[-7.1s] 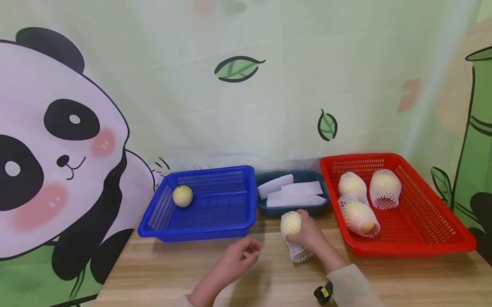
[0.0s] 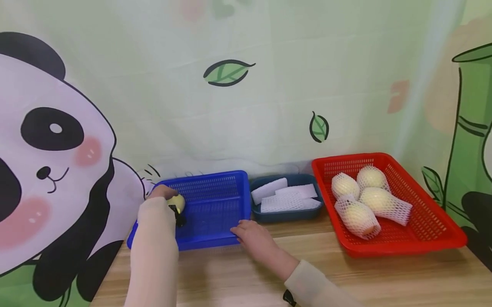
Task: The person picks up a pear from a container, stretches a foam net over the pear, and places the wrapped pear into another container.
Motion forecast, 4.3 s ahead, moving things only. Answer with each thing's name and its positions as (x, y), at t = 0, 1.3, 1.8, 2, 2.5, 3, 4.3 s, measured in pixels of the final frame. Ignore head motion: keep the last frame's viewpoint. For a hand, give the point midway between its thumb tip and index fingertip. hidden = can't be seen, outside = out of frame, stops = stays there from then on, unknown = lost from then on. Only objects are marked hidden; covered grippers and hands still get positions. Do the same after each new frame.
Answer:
yellow pear: (177, 204) hidden hidden hidden (192, 194) (210, 187) (285, 253)
right hand: (234, 227) (234, 228) (234, 227) (234, 227) (234, 227) (234, 230) (304, 247)

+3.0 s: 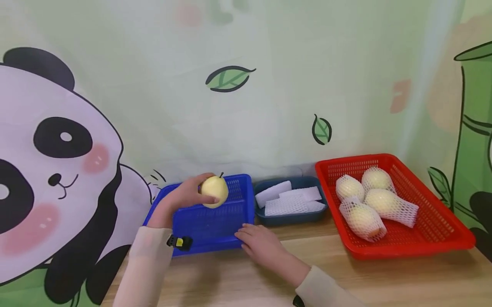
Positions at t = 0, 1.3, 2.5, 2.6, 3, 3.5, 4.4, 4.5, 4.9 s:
yellow pear: (214, 191) (290, 256) (291, 257) (291, 256) (304, 265) stops
white foam net sleeve: (292, 206) (292, 206) (292, 206) (292, 206) (292, 206) (292, 206) (281, 190) (281, 186) (292, 197)
left hand: (217, 186) (287, 244) (285, 241) (284, 241) (278, 239) (276, 261) (266, 266) (267, 264) (283, 234)
right hand: (239, 232) (309, 250) (305, 240) (302, 237) (291, 199) (276, 186) (282, 184) (283, 183) (288, 190)

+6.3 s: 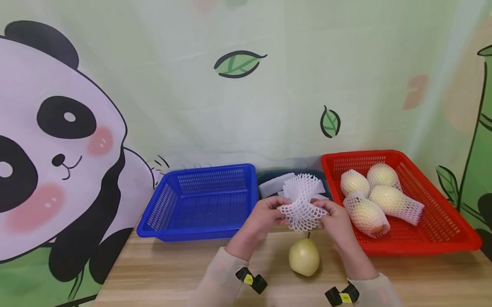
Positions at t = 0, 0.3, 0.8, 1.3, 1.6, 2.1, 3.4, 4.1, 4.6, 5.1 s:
white foam net sleeve: (302, 202) (304, 204) (310, 213) (312, 222) (311, 223) (311, 232) (310, 231) (311, 227) (308, 227) (312, 226)
left hand: (284, 205) (287, 212) (289, 218) (289, 219) (286, 222) (285, 235) (290, 245) (297, 240) (298, 239) (297, 236)
right hand: (305, 205) (303, 210) (302, 217) (308, 216) (310, 217) (308, 231) (312, 231) (314, 223) (304, 226) (309, 227)

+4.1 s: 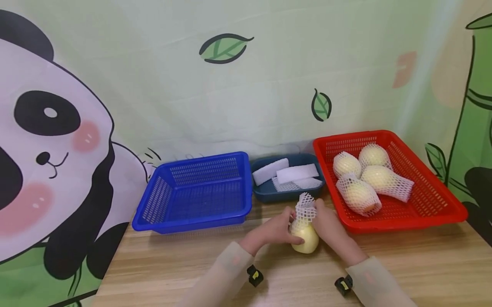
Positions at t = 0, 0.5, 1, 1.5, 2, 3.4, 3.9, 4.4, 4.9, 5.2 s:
yellow pear: (304, 237) (303, 241) (302, 236) (300, 236) (298, 224) (299, 216) (296, 214) (300, 216) (301, 219) (304, 223)
white foam net sleeve: (305, 211) (302, 212) (306, 211) (300, 212) (298, 215) (299, 216) (297, 217) (298, 219) (300, 222) (303, 226)
left hand: (292, 225) (293, 224) (292, 221) (286, 219) (278, 226) (283, 223) (282, 223) (286, 226) (286, 229) (281, 228)
right hand: (308, 208) (298, 212) (304, 212) (293, 228) (294, 220) (300, 217) (299, 215) (297, 214) (292, 215) (291, 212)

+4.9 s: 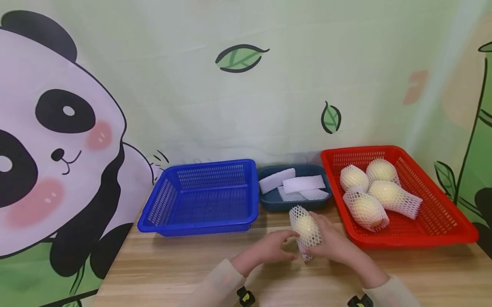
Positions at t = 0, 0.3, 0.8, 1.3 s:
left hand: (291, 238) (286, 237) (276, 234) (274, 228)
right hand: (297, 225) (297, 221) (293, 227) (297, 214)

